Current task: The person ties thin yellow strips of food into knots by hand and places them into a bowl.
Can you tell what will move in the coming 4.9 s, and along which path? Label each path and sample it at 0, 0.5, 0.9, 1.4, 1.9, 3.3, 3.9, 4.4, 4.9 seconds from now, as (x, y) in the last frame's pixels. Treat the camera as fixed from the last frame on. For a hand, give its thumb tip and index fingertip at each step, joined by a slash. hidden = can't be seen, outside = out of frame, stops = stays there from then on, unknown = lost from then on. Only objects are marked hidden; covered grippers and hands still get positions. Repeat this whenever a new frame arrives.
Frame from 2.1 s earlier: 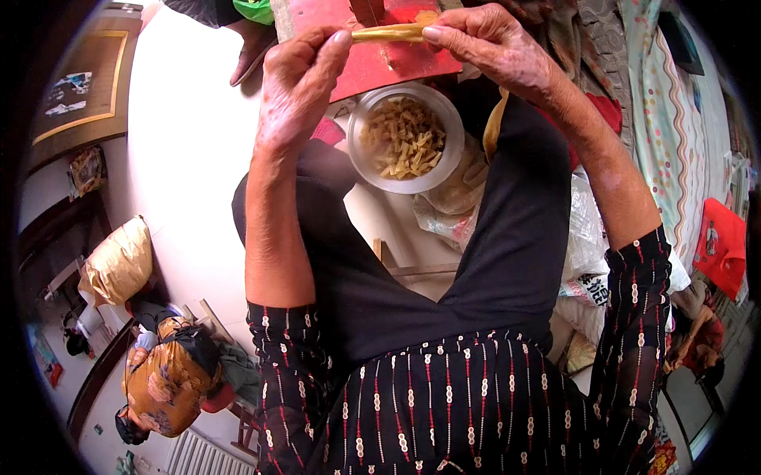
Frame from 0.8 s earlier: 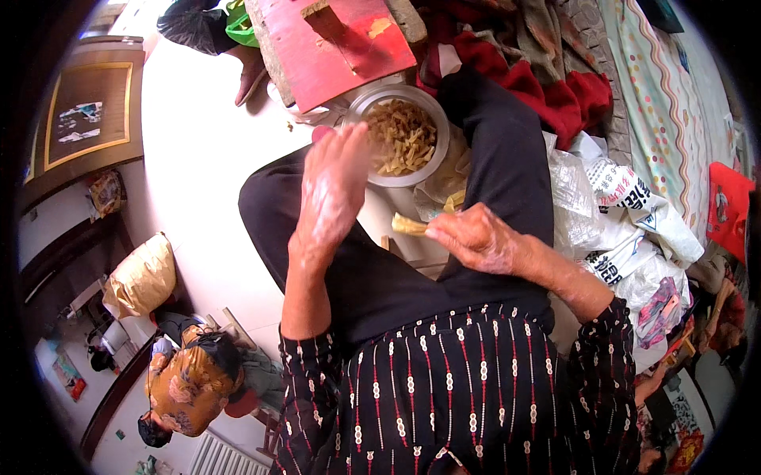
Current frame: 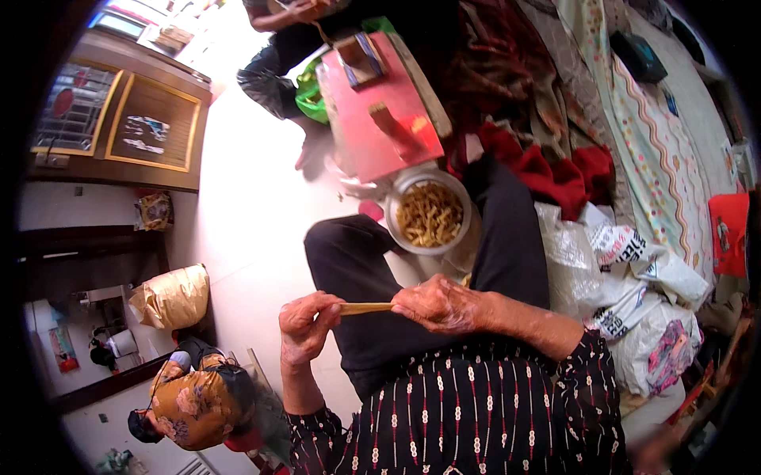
long yellow food strip: (366, 308) (379, 320) (347, 362) (343, 331) (396, 316) (418, 313) (419, 317) (421, 310) (424, 326)
left hand: (338, 303)/(341, 304) (379, 335)/(375, 319) (320, 376)/(314, 384) (346, 360)/(348, 341) (394, 347)/(403, 334) (414, 333)/(418, 319) (416, 345)/(418, 326) (414, 320)/(431, 316) (397, 334)/(410, 343)
right hand: (397, 314)/(402, 308) (383, 328)/(394, 322) (377, 362)/(385, 354) (361, 351)/(356, 342) (403, 341)/(397, 336) (425, 330)/(414, 322) (436, 322)/(428, 316) (438, 319)/(436, 302) (456, 331)/(456, 318)

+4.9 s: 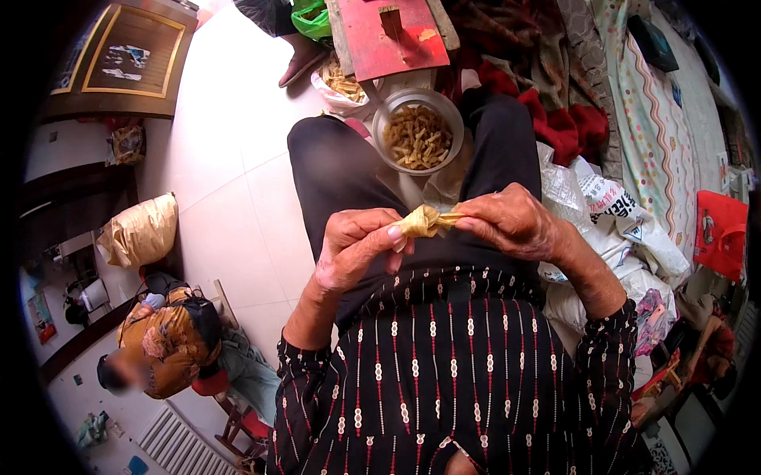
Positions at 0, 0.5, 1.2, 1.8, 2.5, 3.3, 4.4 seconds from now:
long yellow food strip: (426, 221) (430, 213) (443, 207) (447, 217) (451, 201) (411, 112) (426, 48)
left hand: (396, 227)/(408, 241) (399, 225)/(410, 232) (440, 227)/(445, 170) (413, 216)/(410, 213) (415, 208)/(422, 192) (368, 119)/(370, 120) (380, 49)/(376, 56)
right hand: (461, 230)/(462, 215) (465, 220)/(470, 220) (461, 207)/(468, 216) (483, 219)/(486, 225) (472, 205)/(481, 218) (441, 119)/(444, 127) (433, 53)/(441, 67)

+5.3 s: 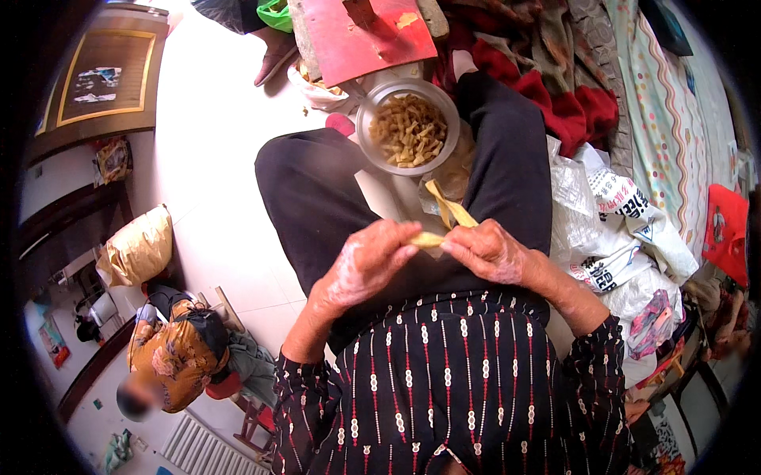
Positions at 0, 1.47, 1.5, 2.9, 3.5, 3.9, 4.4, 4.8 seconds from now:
long yellow food strip: (430, 239) (333, 217) (331, 209) (401, 203) (398, 214) (397, 226) (407, 218) (415, 222)
left hand: (407, 248)/(411, 228) (260, 223)/(283, 239) (266, 218)/(294, 227) (384, 212)/(377, 181) (400, 232)/(404, 214) (385, 246)/(396, 228) (401, 223)/(409, 215) (394, 232)/(412, 232)
right hand: (448, 249)/(453, 248) (393, 236)/(396, 232) (389, 232)/(392, 227) (410, 220)/(408, 222) (408, 237)/(400, 230) (409, 241)/(395, 221) (419, 228)/(421, 208) (429, 236)/(437, 215)

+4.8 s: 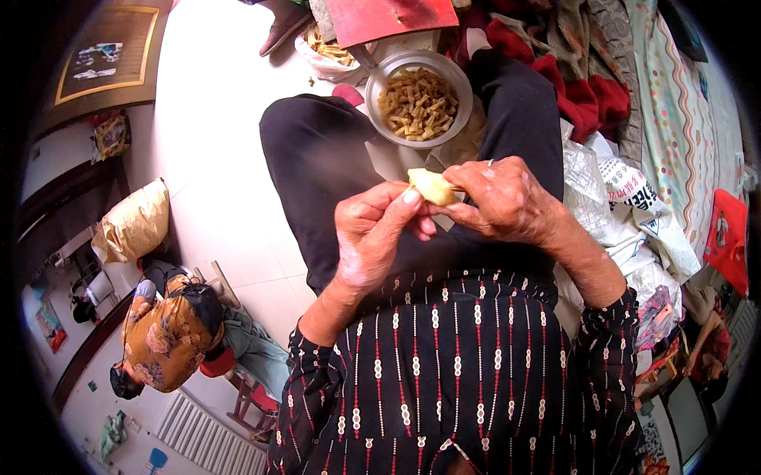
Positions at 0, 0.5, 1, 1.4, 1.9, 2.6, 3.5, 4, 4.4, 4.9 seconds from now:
long yellow food strip: (432, 186) (430, 196) (431, 201) (426, 195) (458, 198) (448, 202) (416, 131) outside outside (454, 61)
left hand: (409, 194)/(428, 197) (398, 203)/(412, 211) (398, 213)/(409, 218) (411, 227)/(413, 161) (441, 211)/(445, 198) (416, 220)/(413, 214) (369, 131)/(367, 133) (370, 3)/(370, 8) outside/(379, 1) (378, 66)/(377, 46)
right hand: (445, 202)/(455, 180) (477, 201)/(482, 190) (476, 204)/(478, 196) (470, 207)/(472, 201) (477, 207)/(478, 200) (499, 211)/(493, 205) (466, 144)/(464, 141) outside/(427, 12) outside/(429, 7) (471, 73)/(476, 87)

